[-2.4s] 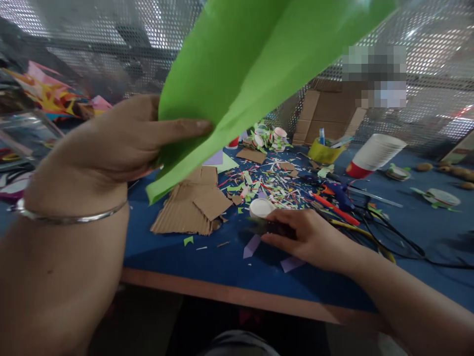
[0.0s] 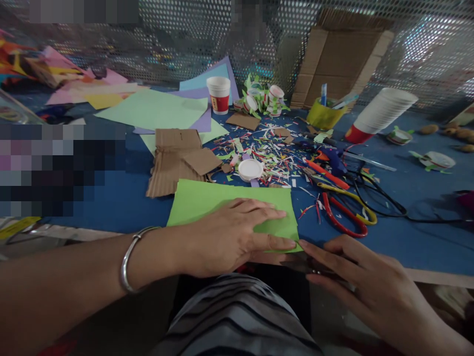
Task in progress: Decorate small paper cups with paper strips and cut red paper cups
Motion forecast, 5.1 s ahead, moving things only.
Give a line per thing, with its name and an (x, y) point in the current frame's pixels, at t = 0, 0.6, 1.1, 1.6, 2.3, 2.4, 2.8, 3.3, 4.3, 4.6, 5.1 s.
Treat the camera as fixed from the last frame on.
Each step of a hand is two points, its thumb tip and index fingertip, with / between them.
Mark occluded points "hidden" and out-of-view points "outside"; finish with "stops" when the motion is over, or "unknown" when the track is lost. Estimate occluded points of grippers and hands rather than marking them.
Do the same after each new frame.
bright green paper sheet: (236, 208) (236, 206) (236, 206) (235, 206) (236, 210) (236, 210) (235, 210) (235, 210) (246, 208) stops
small dark scissors: (315, 265) (308, 267) (294, 265) (281, 265) (280, 266) (280, 265) (285, 266) (281, 265) (296, 257) (294, 256) (291, 255)
left hand: (267, 256)/(293, 248) (270, 257)/(291, 244) (268, 262)/(289, 243) (260, 255)/(289, 239) (246, 247)/(270, 228) (246, 248)/(271, 229) (254, 249)/(253, 245) (256, 246)/(247, 244) (267, 237)/(257, 238) stops
right hand: (316, 272)/(300, 245) (303, 275)/(306, 259) (288, 275)/(292, 261) (274, 273)/(282, 264) (274, 273)/(278, 258) (276, 273)/(280, 258) (282, 270)/(282, 255) (282, 273)/(280, 258) (298, 263)/(293, 246) (296, 262)/(290, 247) (289, 261)/(285, 247)

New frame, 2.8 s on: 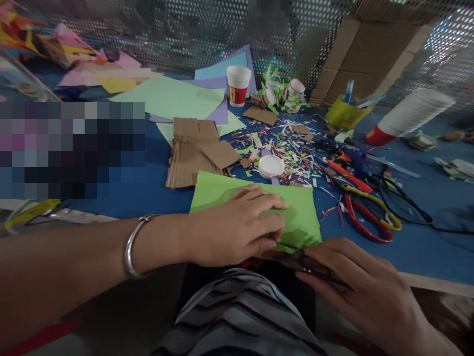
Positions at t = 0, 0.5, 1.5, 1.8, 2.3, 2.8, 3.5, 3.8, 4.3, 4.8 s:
bright green paper sheet: (256, 206) (256, 206) (267, 203) stops
small dark scissors: (307, 265) (303, 264) (319, 257) (317, 256) (314, 255) (315, 255) (319, 254) stops
left hand: (278, 246)/(274, 242) (279, 243)/(269, 241) (290, 235)/(278, 235) (290, 235)/(278, 234) (287, 234)/(277, 235) (288, 234)/(277, 234) (288, 232)/(279, 232) stops
right hand: (304, 269)/(303, 254) (303, 272)/(301, 256) (320, 263)/(316, 246) (318, 262)/(312, 247) (311, 260)/(308, 246) (313, 260)/(310, 248) (315, 257)/(313, 247) stops

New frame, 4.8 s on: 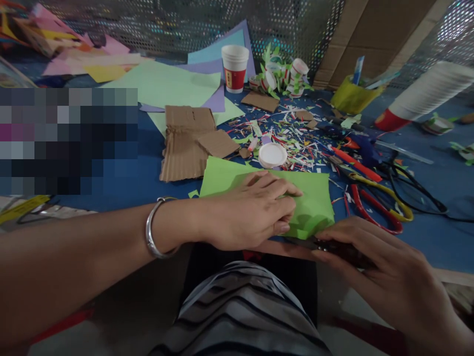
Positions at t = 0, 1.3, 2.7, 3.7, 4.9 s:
small dark scissors: (324, 246) (322, 247) (310, 249) (313, 253) (309, 252)
left hand: (291, 227)/(283, 225) (291, 227)/(281, 224) (290, 228)/(278, 227) (286, 232)/(277, 229) (283, 230)/(271, 226)
right hand: (320, 248)/(318, 243) (317, 250)/(315, 241) (307, 256)/(311, 244) (315, 263)/(310, 241) (320, 262)/(312, 244)

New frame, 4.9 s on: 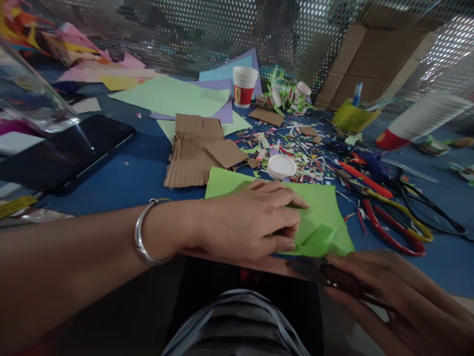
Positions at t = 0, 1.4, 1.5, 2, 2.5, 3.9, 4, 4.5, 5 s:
bright green paper sheet: (276, 209) (280, 211) (279, 211) (280, 211) (280, 211) (281, 210) (286, 211) (294, 211) (292, 213)
left hand: (299, 246)/(284, 242) (298, 247)/(283, 242) (298, 247)/(282, 242) (300, 248)/(281, 242) (300, 247)/(283, 242) (297, 254)/(315, 231) (302, 253)/(321, 230) (307, 253)/(325, 230) (307, 254)/(325, 231)
right hand: (347, 287)/(334, 265) (354, 297)/(341, 272) (350, 295)/(342, 274) (339, 289)/(327, 264) (336, 287)/(326, 261) (338, 286)/(328, 264) (344, 287)/(336, 265) (347, 288)/(336, 262) (341, 287)/(330, 262)

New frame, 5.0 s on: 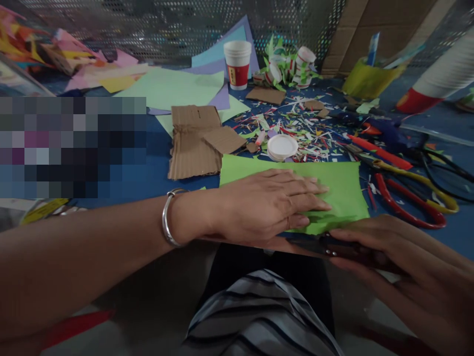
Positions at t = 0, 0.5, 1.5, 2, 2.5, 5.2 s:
bright green paper sheet: (293, 194) (293, 194) (294, 193) (293, 192) (291, 193) (292, 66)
small dark scissors: (333, 246) (333, 245) (336, 244) (336, 243) (340, 242) (395, 65)
left hand: (308, 232)/(328, 209) (308, 228)/(328, 209) (307, 225)/(332, 210) (306, 224)/(331, 209) (307, 223)/(330, 209) (272, 45)/(280, 62)
right hand: (342, 261)/(333, 238) (341, 258)/(332, 239) (341, 261)/(336, 234) (342, 260)/(333, 234) (344, 254)/(335, 232) (350, 107)/(352, 114)

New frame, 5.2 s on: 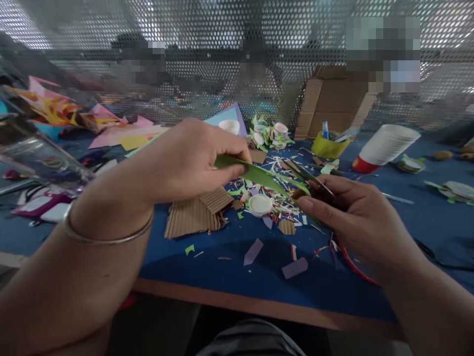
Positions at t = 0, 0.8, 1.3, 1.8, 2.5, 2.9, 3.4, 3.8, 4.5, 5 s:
bright green paper sheet: (258, 176) (268, 182) (274, 179) (263, 201) (239, 177) (236, 181) (236, 176) (246, 185) (268, 209) (269, 210)
small dark scissors: (315, 185) (315, 167) (319, 170) (294, 183) (290, 187) (289, 193) (286, 192) (288, 190) (291, 186) (293, 185)
left hand: (243, 169)/(251, 170) (231, 142)/(230, 82) (255, 171)/(261, 170) (255, 182)/(253, 177) (241, 174)/(247, 168) (243, 171)/(247, 166) (243, 165)/(245, 158) (253, 171)/(256, 167) (264, 181)/(269, 178) (264, 185)/(269, 181)
right hand: (292, 208)/(300, 205) (289, 194)/(294, 187) (297, 186)/(298, 186) (278, 195)/(279, 197) (295, 181)/(287, 210) (292, 188)/(286, 218) (290, 188)/(289, 221) (292, 186)/(288, 216) (290, 187)/(280, 198) (290, 188)/(283, 199)

